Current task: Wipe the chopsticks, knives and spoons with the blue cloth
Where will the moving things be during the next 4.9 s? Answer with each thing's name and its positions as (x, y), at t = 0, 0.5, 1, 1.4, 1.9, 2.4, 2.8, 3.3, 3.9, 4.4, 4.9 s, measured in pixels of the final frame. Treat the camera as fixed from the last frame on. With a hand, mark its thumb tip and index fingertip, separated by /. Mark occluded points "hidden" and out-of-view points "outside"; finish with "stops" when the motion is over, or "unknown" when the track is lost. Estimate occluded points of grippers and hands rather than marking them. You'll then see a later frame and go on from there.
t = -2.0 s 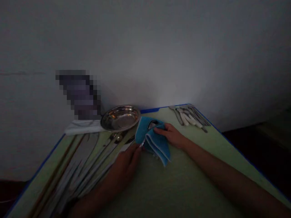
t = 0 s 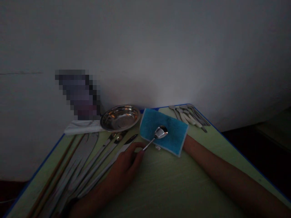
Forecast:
blue cloth: (165, 132) (157, 136) (153, 137) (149, 138) (152, 132) (152, 133) (152, 136) (150, 138) (153, 133) (150, 137) (161, 166)
short steel spoon: (152, 141) (148, 136) (146, 136) (149, 132) (155, 131) (155, 133) (154, 132) (154, 128) (156, 133) (155, 128) (148, 148)
left hand: (143, 152)/(147, 150) (140, 147)/(141, 143) (135, 146)/(135, 141) (143, 148)/(140, 145) (151, 159)/(152, 160) (147, 159)/(148, 162) (145, 159)/(147, 161) (144, 154)/(146, 158) (146, 158)/(144, 166) (146, 153)/(148, 157) (130, 144)/(136, 139)
right hand: (160, 121)/(152, 123) (154, 121)/(143, 124) unknown

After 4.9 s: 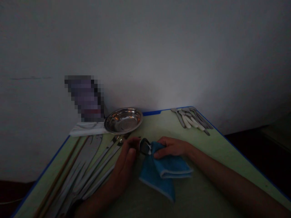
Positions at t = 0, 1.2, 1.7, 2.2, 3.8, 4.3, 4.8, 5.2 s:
blue cloth: (165, 169) (150, 125) (155, 123) (152, 130) hidden hidden hidden (153, 136)
short steel spoon: (151, 150) (122, 99) (123, 98) (114, 103) (148, 150) (150, 142) (150, 142) (154, 144)
left hand: (134, 147)/(140, 142) (104, 93)/(111, 82) (110, 89)/(109, 81) (110, 100)/(112, 95) (155, 143)/(157, 157) (153, 142)/(156, 151) (154, 143)/(157, 152) (158, 152)/(157, 163)
right hand: (155, 157)/(157, 159) (139, 111)/(140, 118) (143, 112)/(147, 118) (141, 119)/(143, 124) unknown

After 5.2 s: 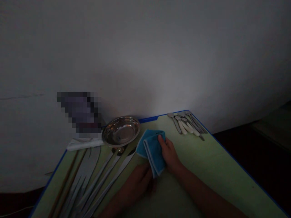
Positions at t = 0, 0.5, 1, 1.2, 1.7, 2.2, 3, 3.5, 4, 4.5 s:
blue cloth: (152, 150) (151, 151) (152, 152) (154, 146) (151, 148) (155, 145) (153, 150) (152, 148) (153, 146) (154, 141)
left hand: (157, 168)/(157, 178) (154, 163)/(158, 176) (153, 171)/(157, 177) (154, 167)/(158, 175) (155, 163)/(154, 174) (150, 160)/(148, 173) (150, 162)/(148, 175) (151, 163)/(150, 174) (152, 165)/(151, 173) (157, 176)/(156, 178)
right hand: (159, 136)/(155, 142) (154, 143)/(153, 140) (158, 139)/(158, 149) (161, 136)/(162, 146) (157, 139)/(153, 140) (159, 136)/(156, 139) (154, 138)/(154, 142) (155, 143)/(153, 139) (155, 137)/(152, 137) (158, 133)/(156, 133)

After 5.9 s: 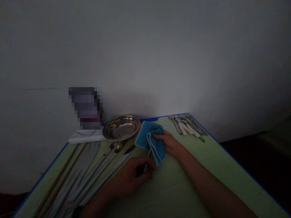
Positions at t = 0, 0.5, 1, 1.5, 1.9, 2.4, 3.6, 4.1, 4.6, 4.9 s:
left hand: (150, 174)/(155, 173) (154, 171)/(159, 173) (151, 167)/(155, 172) (147, 174)/(152, 181) (144, 177)/(152, 185) (151, 173)/(156, 177) (151, 167)/(147, 164) (151, 163)/(149, 159) (148, 172)/(151, 165) (150, 171)/(151, 164)
right hand: (153, 135)/(152, 131) (153, 132)/(151, 131) (153, 131)/(152, 131) (153, 130)/(151, 130) (154, 137)/(152, 132) (155, 128)/(153, 129) (156, 128)/(153, 128) (155, 130)/(152, 129) (153, 137)/(153, 131) (154, 130)/(152, 130)

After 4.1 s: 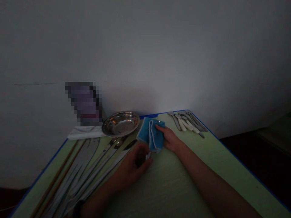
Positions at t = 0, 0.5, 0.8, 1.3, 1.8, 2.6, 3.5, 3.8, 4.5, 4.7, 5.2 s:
short steel spoon: (151, 148) (151, 150) (151, 151) (151, 152) (150, 153) (150, 152) (150, 152) (149, 153) (149, 149) (151, 137) (145, 127)
left hand: (151, 159)/(149, 154) (148, 167)/(151, 160) (150, 166)/(151, 160) (151, 169)/(153, 162) (152, 169)/(154, 162) (152, 169)/(156, 156) (151, 169)/(156, 157) (150, 169)/(156, 156) (151, 163)/(157, 164) (149, 156)/(155, 157) (140, 146)/(145, 141)
right hand: (154, 126)/(152, 125) (153, 133)/(153, 127) (154, 126)/(152, 126) (154, 132)/(152, 128) (154, 133)/(152, 129) (153, 134)/(152, 129) (154, 134)/(152, 129) (153, 134)/(152, 129) (153, 125)/(151, 126) (152, 130)/(151, 128) (152, 130)/(151, 128)

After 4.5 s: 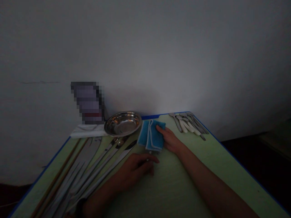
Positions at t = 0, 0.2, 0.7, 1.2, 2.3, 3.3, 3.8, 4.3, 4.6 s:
blue cloth: (152, 135) (151, 134) (152, 138) (153, 133) (151, 140) (151, 140) (151, 140) (151, 140) (143, 143)
short steel spoon: (151, 149) (153, 137) (147, 127) (153, 134) (172, 117) (177, 121) (175, 121) (175, 124) (175, 124)
left hand: (152, 163)/(159, 164) (151, 157)/(156, 158) (142, 145)/(147, 141) (147, 151)/(153, 151) (149, 154)/(154, 145) (148, 156)/(154, 148) (148, 156)/(153, 146) (116, 140)/(118, 139) (63, 161)/(58, 161)
right hand: (155, 126)/(153, 127) (154, 130)/(153, 128) (154, 130)/(153, 129) (156, 125)/(155, 125) (169, 112)/(163, 115) (175, 116)/(174, 117) (171, 119)/(172, 117) (148, 149)/(152, 135) (150, 148)/(151, 137)

